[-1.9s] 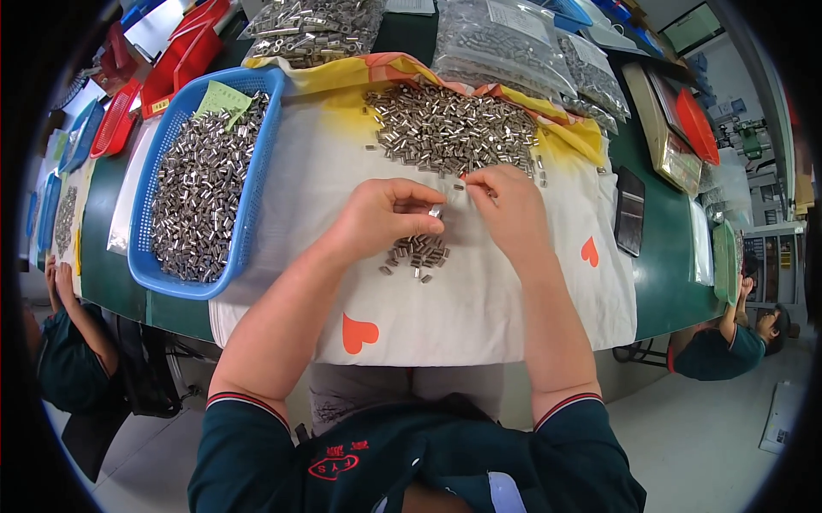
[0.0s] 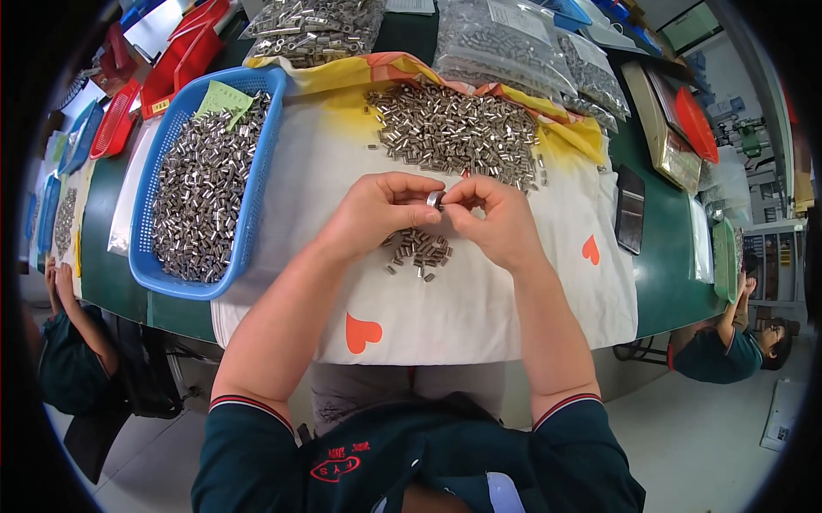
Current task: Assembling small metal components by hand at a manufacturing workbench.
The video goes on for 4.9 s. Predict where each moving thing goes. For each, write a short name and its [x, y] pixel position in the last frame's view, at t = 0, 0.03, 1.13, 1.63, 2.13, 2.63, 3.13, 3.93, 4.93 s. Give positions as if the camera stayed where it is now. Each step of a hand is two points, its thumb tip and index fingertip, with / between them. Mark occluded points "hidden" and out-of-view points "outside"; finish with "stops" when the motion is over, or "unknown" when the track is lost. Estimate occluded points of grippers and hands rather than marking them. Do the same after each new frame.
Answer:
silver metal ring gauge: [435, 199] [435, 199] [436, 202] [433, 196] [433, 194] [437, 221] [426, 200] [431, 197] [433, 194]
left hand: [432, 213]/[437, 189] [433, 213]/[437, 190] [435, 215]/[439, 193] [431, 210]/[436, 185] [430, 208]/[433, 185] [436, 235]/[440, 211] [425, 212]/[430, 190] [429, 209]/[434, 184] [431, 205]/[437, 186]
right hand: [450, 212]/[447, 203] [450, 211]/[448, 201] [450, 177]/[456, 177] [451, 205]/[450, 197] [449, 206]/[448, 202] [463, 189]/[464, 185] [445, 172]/[445, 171] [450, 207]/[450, 201] [450, 187]/[451, 181]

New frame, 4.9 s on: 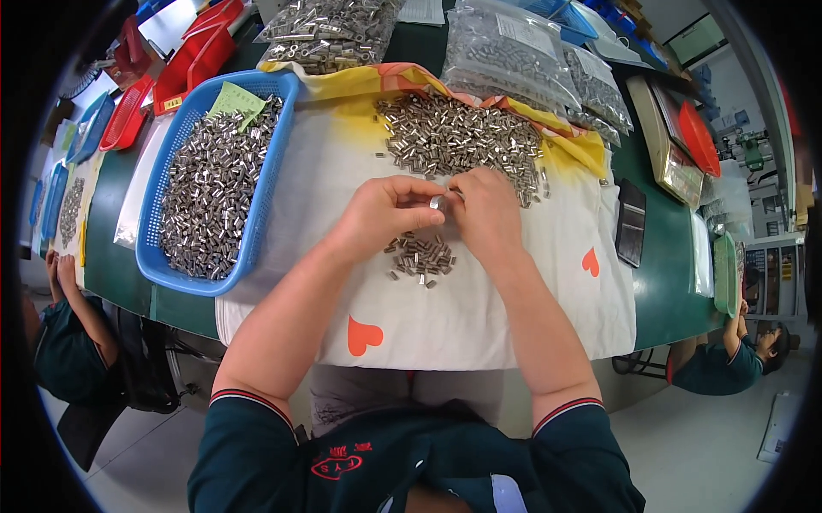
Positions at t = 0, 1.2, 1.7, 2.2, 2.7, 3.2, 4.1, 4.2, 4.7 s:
silver metal ring gauge: [438, 203] [439, 212] [452, 252] [440, 186] [437, 206] [438, 218] [442, 204] stops
left hand: [436, 214]/[442, 195] [442, 224]/[444, 203] [448, 272]/[454, 245] [435, 199]/[437, 182] [435, 220]/[441, 197] [438, 230]/[443, 209] [437, 216]/[445, 195] [436, 217]/[444, 195] [438, 222]/[445, 202]
right hand: [455, 196]/[456, 190] [455, 224]/[457, 216] [436, 180]/[434, 176] [458, 193]/[454, 188] [451, 217]/[451, 209] [455, 229]/[456, 220] [454, 214]/[458, 211] [451, 217]/[457, 212] [451, 224]/[456, 214]

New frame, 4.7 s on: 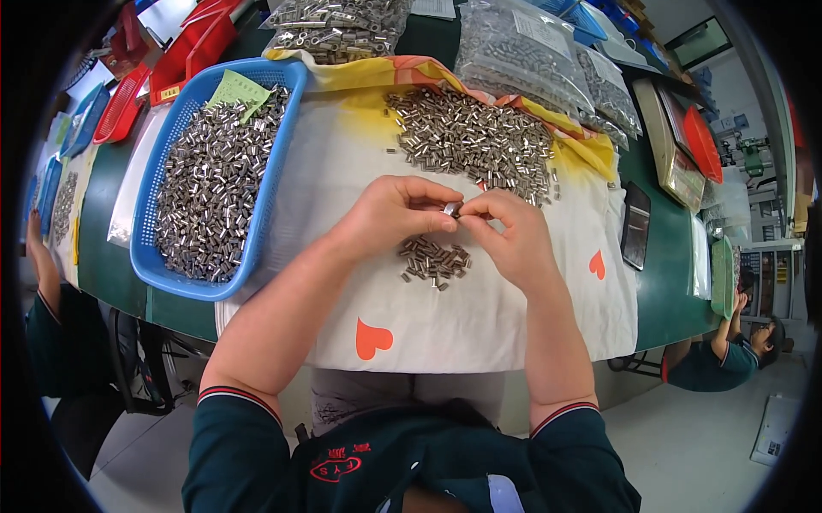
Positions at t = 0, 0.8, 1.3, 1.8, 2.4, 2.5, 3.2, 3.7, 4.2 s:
silver metal ring gauge: [452, 209] [449, 201] [451, 204] [457, 224] [448, 200] [454, 200] [435, 215] [435, 211] [422, 206]
left hand: [452, 221]/[457, 201] [446, 213]/[454, 192] [449, 220]/[455, 198] [456, 237]/[458, 215] [447, 213]/[452, 189] [452, 214]/[457, 190] [437, 226]/[444, 203] [434, 225]/[443, 201] [424, 224]/[432, 193]
right hand: [464, 224]/[470, 214] [474, 184]/[474, 181] [464, 220]/[465, 211] [499, 201]/[499, 193] [470, 209]/[466, 200] [473, 213]/[470, 203] [455, 226]/[457, 217] [469, 192]/[468, 186] [467, 205]/[464, 200]

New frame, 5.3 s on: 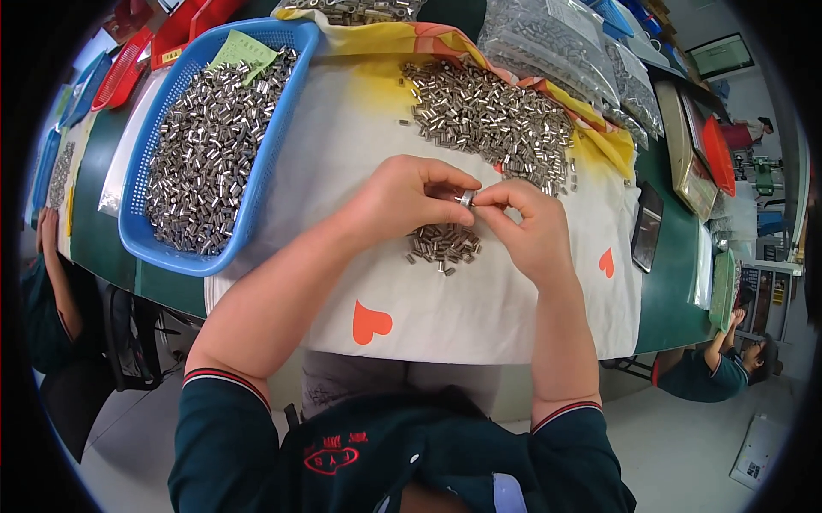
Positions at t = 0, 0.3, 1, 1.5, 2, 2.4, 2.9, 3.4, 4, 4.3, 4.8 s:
left hand: [467, 215]/[468, 188] [467, 234]/[474, 202] [468, 211]/[474, 185] [465, 200]/[472, 172] [466, 208]/[472, 185] [468, 209]/[472, 181] [466, 206]/[471, 181] [467, 206]/[469, 184] [469, 218]/[472, 192] [465, 201]/[469, 175] [463, 200]/[469, 178]
right hand: [486, 210]/[486, 203] [507, 171]/[508, 164] [508, 182]/[508, 171] [479, 193]/[480, 185] [483, 198]/[484, 187] [492, 187]/[491, 179] [482, 204]/[484, 196] [483, 209]/[486, 202] [495, 175]/[498, 171] [487, 192]/[488, 184] [481, 199]/[481, 192]

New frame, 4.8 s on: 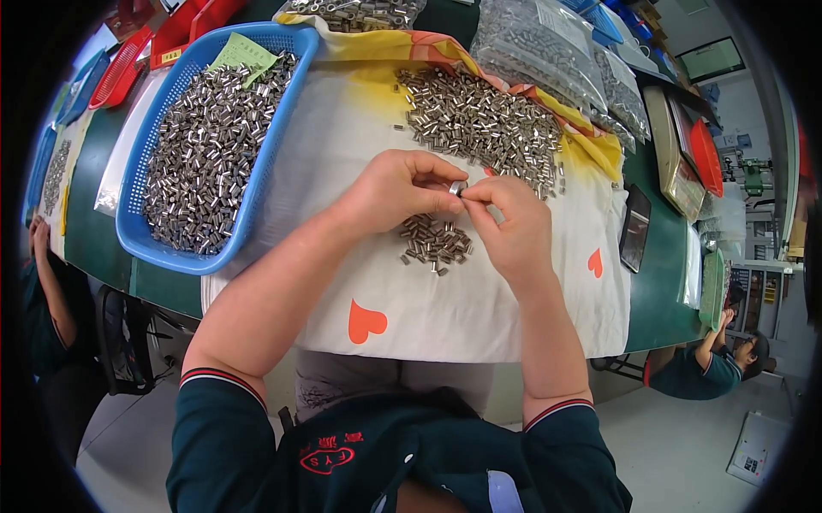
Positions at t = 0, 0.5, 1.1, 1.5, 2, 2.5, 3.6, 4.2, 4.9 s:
silver metal ring gauge: [457, 187] [461, 203] [458, 188] [458, 187] [459, 196] [457, 190] [459, 201] [453, 182] [454, 194]
left hand: [455, 202]/[460, 181] [461, 222]/[464, 196] [455, 202]/[460, 178] [456, 202]/[461, 180] [459, 211]/[461, 187] [457, 208]/[460, 184] [454, 216]/[460, 189] [455, 195]/[458, 174] [455, 208]/[458, 187]
right hand: [472, 201]/[472, 194] [483, 182]/[487, 178] [473, 203]/[474, 193] [477, 203]/[478, 196] [475, 207]/[476, 197] [497, 187]/[499, 187] [485, 186]/[485, 179] [480, 188]/[476, 183] [470, 205]/[468, 196]

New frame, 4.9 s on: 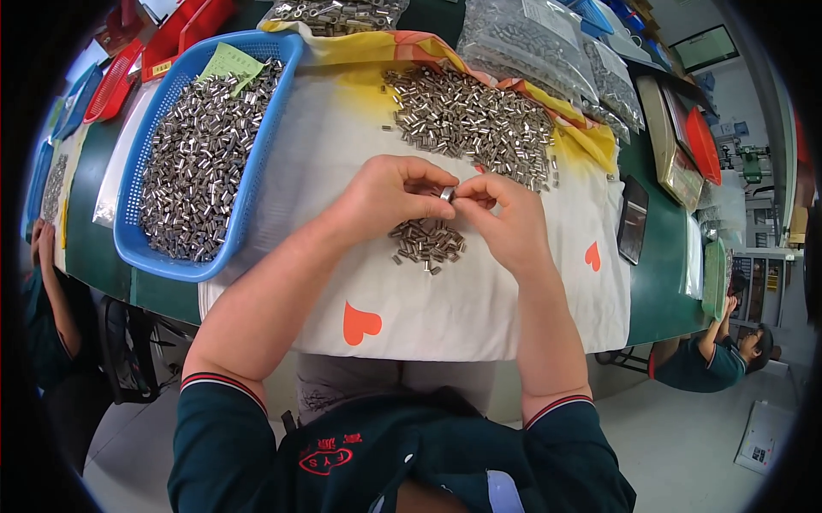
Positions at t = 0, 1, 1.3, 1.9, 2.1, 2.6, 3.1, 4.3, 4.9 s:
right hand: [462, 204]/[461, 194] [466, 203]/[464, 195] [459, 205]/[461, 193] [480, 169]/[480, 162] [473, 185]/[473, 180] [458, 201]/[461, 188] [494, 170]/[496, 165] [463, 203]/[461, 195] [504, 176]/[508, 172]

